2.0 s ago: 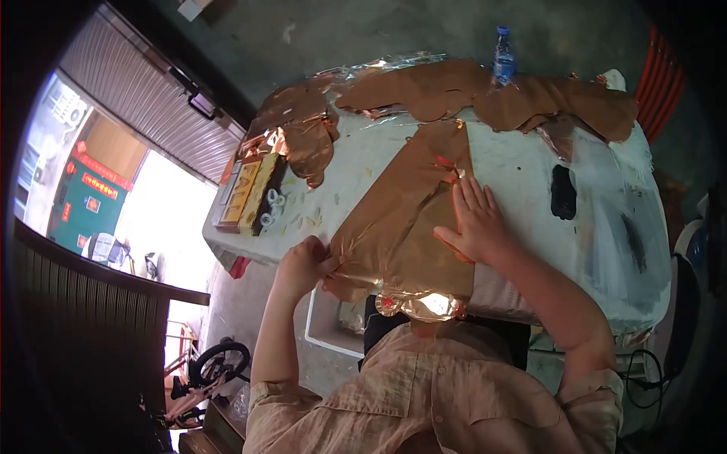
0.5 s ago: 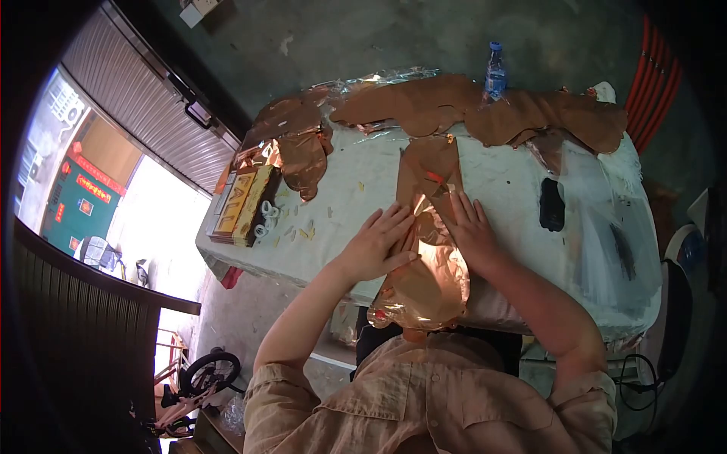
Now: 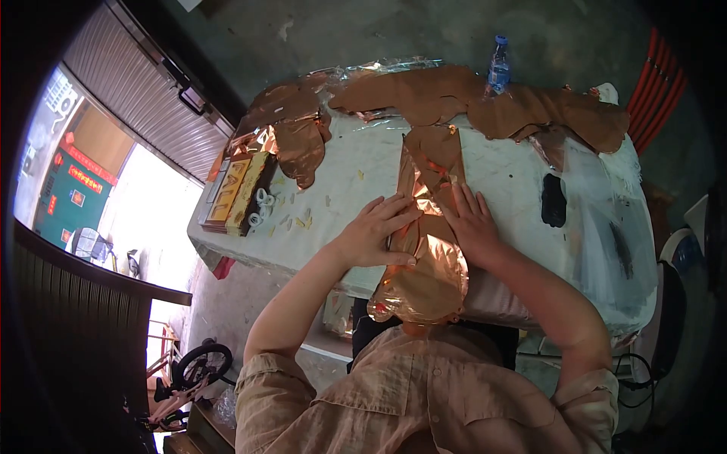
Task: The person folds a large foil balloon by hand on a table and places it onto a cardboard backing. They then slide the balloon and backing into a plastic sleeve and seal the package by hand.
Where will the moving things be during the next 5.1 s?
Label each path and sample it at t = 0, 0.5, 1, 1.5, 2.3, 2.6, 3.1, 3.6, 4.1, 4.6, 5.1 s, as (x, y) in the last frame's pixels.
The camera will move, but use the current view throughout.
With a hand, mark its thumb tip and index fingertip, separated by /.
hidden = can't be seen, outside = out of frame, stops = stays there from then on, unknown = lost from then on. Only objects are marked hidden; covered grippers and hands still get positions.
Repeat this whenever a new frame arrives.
copper foil balloon: (426, 227) (428, 226) (425, 228) (426, 231) (427, 244) (429, 241) (431, 237) (434, 216) (433, 196) (430, 195) (425, 194)
left hand: (409, 262)/(419, 209) (409, 263)/(420, 213) (409, 264)/(419, 209) (378, 262)/(401, 239) (395, 285)/(407, 267) (399, 270)/(413, 257) (396, 263)/(407, 249) (403, 231)/(406, 233) (407, 214)/(404, 212) (413, 249)/(419, 239) (413, 250)/(418, 240)
right hand: (454, 225)/(440, 199) (452, 226)/(441, 188) (432, 235)/(425, 200) (434, 236)/(427, 201) (443, 252)/(428, 218) (441, 252)/(428, 217) (462, 256)/(439, 236) (459, 234)/(450, 228) (456, 203)/(456, 210) (453, 204)/(456, 213) (435, 220)/(441, 188)

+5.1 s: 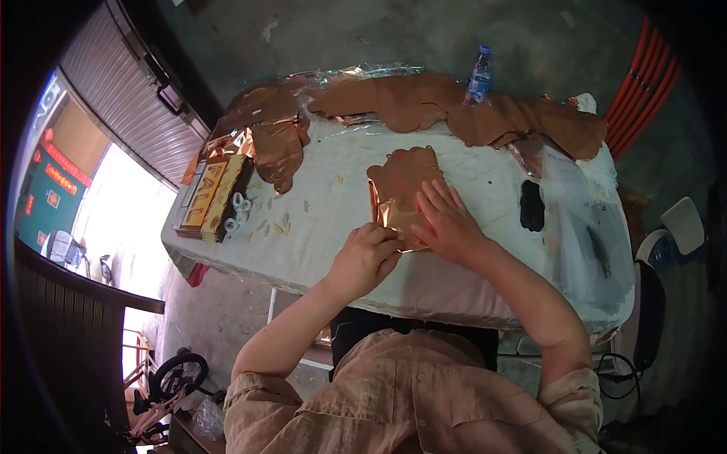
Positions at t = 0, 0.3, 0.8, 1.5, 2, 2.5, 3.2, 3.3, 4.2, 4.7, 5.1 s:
left hand: (395, 256)/(400, 246) (369, 231)/(373, 221) (375, 226)/(387, 213) (377, 212)/(387, 198) (379, 218)/(392, 206) (385, 219)/(383, 182) (382, 223)/(375, 164) (383, 223)/(391, 175) (383, 224)/(394, 190) stops

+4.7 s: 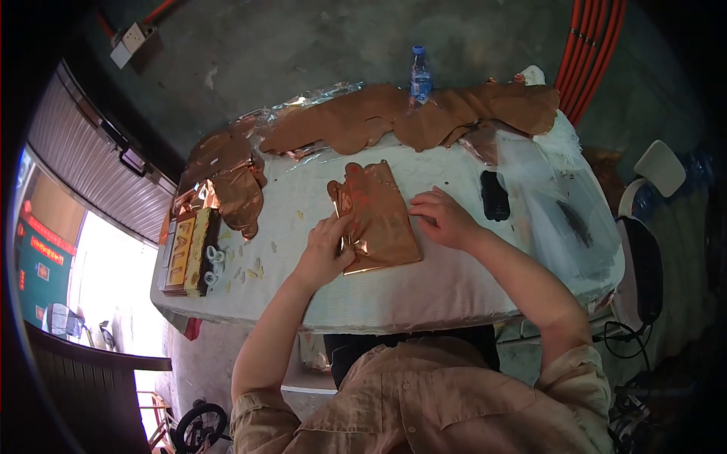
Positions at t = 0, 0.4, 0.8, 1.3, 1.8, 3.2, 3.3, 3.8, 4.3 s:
left hand: (348, 251)/(351, 216) (349, 252)/(351, 216) (348, 251)/(351, 217) (348, 249)/(337, 198) (347, 251)/(331, 198) (335, 252)/(346, 232) (339, 244)/(340, 219) (347, 235)/(336, 208) (348, 226)/(330, 217)
right hand: (422, 220)/(412, 212) (419, 220)/(409, 211) (414, 223)/(407, 216) (392, 212)/(402, 201) (365, 248)/(356, 215) (361, 253)/(358, 208) (361, 254)/(357, 208) (362, 257)/(352, 214) unknown

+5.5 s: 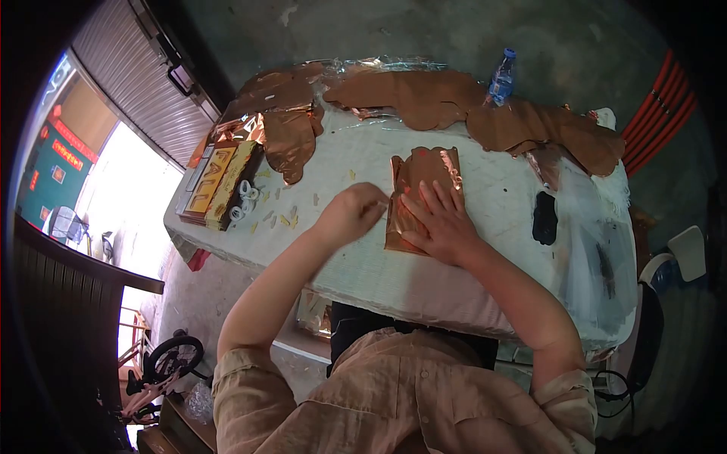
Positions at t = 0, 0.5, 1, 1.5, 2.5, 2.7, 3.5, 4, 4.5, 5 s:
left hand: (379, 212)/(386, 200) (380, 234)/(388, 228) (384, 233)/(392, 227) (386, 229)/(398, 211) (391, 222)/(388, 186) (388, 222)/(389, 187) (392, 211)/(384, 209) stops

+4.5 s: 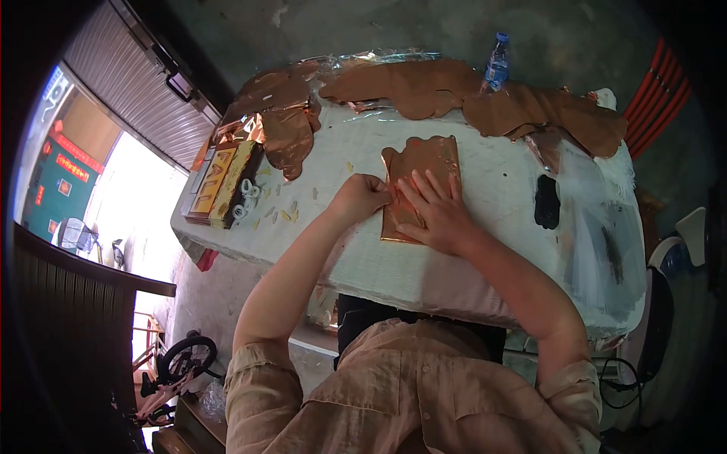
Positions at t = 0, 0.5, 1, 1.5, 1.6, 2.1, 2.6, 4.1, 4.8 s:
left hand: (391, 198)/(384, 201) (390, 199)/(381, 203) (377, 201)/(375, 192) (385, 270)/(393, 225) (375, 270)/(385, 230) (367, 255)/(371, 239) (380, 255)/(381, 243) (396, 182)/(386, 181) (387, 198)/(384, 195)

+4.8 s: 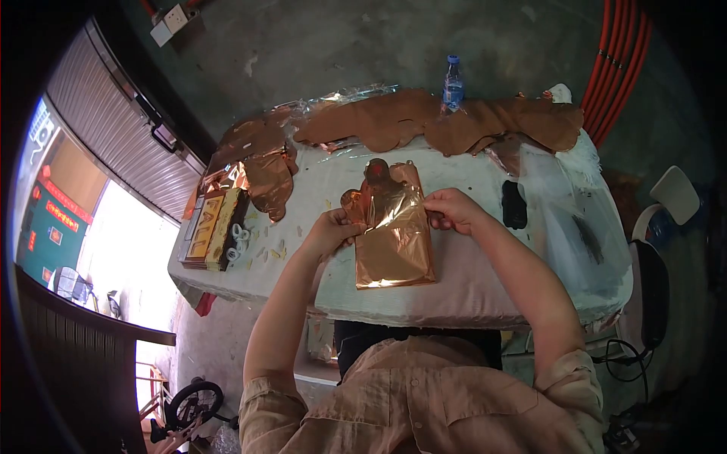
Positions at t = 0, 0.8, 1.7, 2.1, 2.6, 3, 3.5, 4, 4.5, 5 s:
copper foil balloon: (392, 227) (393, 234) (396, 243) (394, 260) (396, 263) (396, 265) (388, 266) stops
left hand: (364, 227)/(361, 224) (365, 234)/(359, 229) (358, 236)/(356, 234) (358, 243)/(371, 224) (370, 281)/(376, 266) (374, 286)/(377, 270) (371, 286)/(374, 270) (346, 283)/(353, 273) (352, 253)/(359, 243) (352, 257)/(351, 251)
right hand: (422, 202)/(420, 210) (414, 205)/(417, 213) (421, 224)/(424, 220) (427, 239)/(423, 237) (430, 242)/(427, 239) (439, 232)/(424, 221) (396, 263)/(392, 229) (392, 273)/(387, 234) stops

